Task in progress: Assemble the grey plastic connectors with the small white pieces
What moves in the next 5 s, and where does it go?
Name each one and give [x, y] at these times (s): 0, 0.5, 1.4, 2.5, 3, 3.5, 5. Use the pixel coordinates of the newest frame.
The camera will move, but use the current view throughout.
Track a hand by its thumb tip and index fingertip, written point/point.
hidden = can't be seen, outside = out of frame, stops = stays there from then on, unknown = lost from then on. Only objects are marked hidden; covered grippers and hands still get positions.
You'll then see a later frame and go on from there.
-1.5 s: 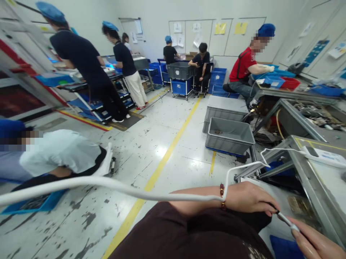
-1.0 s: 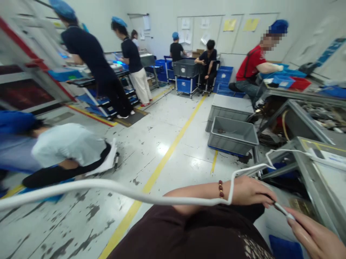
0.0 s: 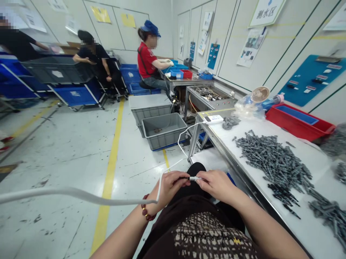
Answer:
white pen-like tool with metal rod: [196, 178] [181, 187] [166, 196] [165, 195] [165, 195] [164, 196] [242, 205]
dark plastic connector: [188, 178] [172, 189] [157, 200] [155, 201] [155, 201] [154, 201] [238, 195]
left hand: [186, 179]/[190, 178] [171, 190]/[175, 187] [157, 200]/[161, 197] [154, 200]/[159, 198] [152, 198]/[157, 199] [152, 198]/[156, 198] [237, 194]/[240, 196]
right hand: [197, 179]/[196, 182] [182, 188]/[181, 190] [168, 195]/[171, 200] [164, 197]/[168, 201] [162, 198]/[167, 202] [163, 196]/[166, 202] [239, 201]/[243, 210]

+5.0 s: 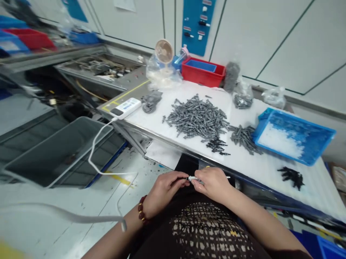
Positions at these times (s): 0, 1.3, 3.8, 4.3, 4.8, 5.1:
white pen-like tool with metal rod: [196, 179] [240, 179] [323, 160] [319, 156] [313, 156] [314, 153]
dark plastic connector: [187, 178] [223, 166] hidden hidden hidden hidden
left hand: [185, 180]/[189, 178] [219, 165]/[222, 164] unknown
right hand: [191, 180]/[199, 182] [237, 177]/[239, 184] [345, 167]/[335, 165] [335, 160]/[330, 160] [334, 163]/[327, 163] [337, 161]/[327, 161]

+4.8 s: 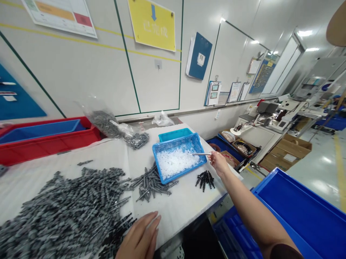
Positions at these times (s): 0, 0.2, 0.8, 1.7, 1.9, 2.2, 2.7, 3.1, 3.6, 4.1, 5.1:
white pen-like tool with metal rod: [203, 154] [201, 154] [202, 152] [203, 189] [199, 190] [194, 187] [191, 158] [186, 154] [187, 156] [185, 151] [178, 155]
left hand: [158, 231]/[163, 214] [170, 204]/[174, 192] [179, 163]/[183, 157] [200, 191]/[198, 193] [197, 193]/[198, 194] [190, 193]/[192, 190] [177, 193]/[180, 180] [174, 197]/[180, 186] [174, 199]/[180, 189] [175, 202]/[181, 192] [174, 204]/[181, 193]
right hand: [212, 152]/[210, 153] [210, 151]/[209, 153] [210, 154]/[208, 154] [202, 194]/[192, 181] [198, 192]/[188, 182] [199, 181]/[191, 183] [199, 155]/[197, 162] [193, 151]/[193, 157] [191, 152]/[192, 158] [191, 146]/[191, 154] [184, 150]/[184, 156]

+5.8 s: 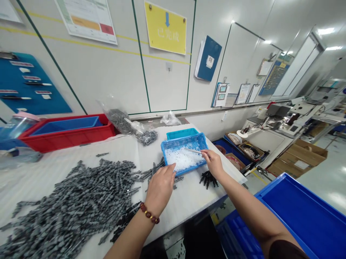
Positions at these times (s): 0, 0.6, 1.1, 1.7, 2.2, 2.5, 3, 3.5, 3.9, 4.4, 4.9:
white pen-like tool with metal rod: [195, 151] [200, 183] [201, 181] [209, 161] [209, 162] [208, 162] [201, 163] [202, 162] [201, 165] [193, 195] [205, 160]
left hand: [174, 171]/[176, 165] [191, 187]/[187, 191] [195, 197]/[193, 181] [185, 199]/[189, 188] [186, 200]/[191, 189] [187, 200]/[191, 190] [186, 200]/[192, 192] [183, 192]/[186, 183] [183, 169]/[180, 173] [194, 195]/[193, 196] [180, 199]/[180, 186]
right hand: [203, 152]/[200, 152] [209, 174]/[204, 180] [211, 172]/[203, 175] [218, 155]/[216, 161] [217, 155]/[215, 161] [215, 155]/[213, 161] [210, 156]/[208, 162] [209, 155]/[208, 161] [209, 156]/[207, 164] [194, 186]/[193, 195] [216, 154]/[213, 162]

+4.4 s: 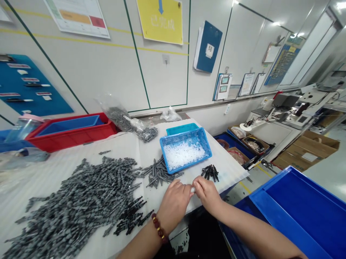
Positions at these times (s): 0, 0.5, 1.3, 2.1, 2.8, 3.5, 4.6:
white pen-like tool with metal rod: [193, 190] [206, 155] [200, 157] [201, 171] [200, 155] [198, 155] [203, 152]
left hand: [194, 190]/[193, 191] [180, 195]/[180, 182] [181, 196]/[183, 184] [183, 177]/[183, 178] [183, 192]/[182, 177] [182, 196]/[183, 182] [177, 171]/[178, 163]
right hand: [194, 182]/[193, 190] [216, 149]/[214, 157] [207, 150]/[206, 157] [211, 160]/[210, 169] [211, 149]/[209, 157] [205, 147]/[205, 154] [211, 146]/[210, 153]

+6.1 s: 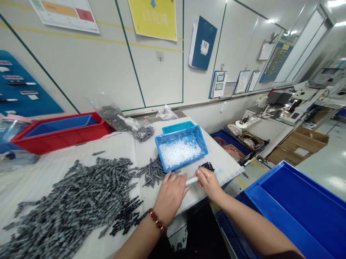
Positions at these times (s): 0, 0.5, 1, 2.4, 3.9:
white pen-like tool with metal rod: [191, 181] [202, 152] [199, 153] [201, 151] [197, 150]
left hand: [189, 186]/[185, 177] [178, 185]/[175, 170] [177, 186]/[175, 172] [177, 188]/[177, 174] [174, 146]/[175, 147]
right hand: [198, 169]/[196, 178] [212, 146]/[211, 154] [210, 146]/[208, 154] [210, 145]/[208, 153] [207, 145]/[204, 152]

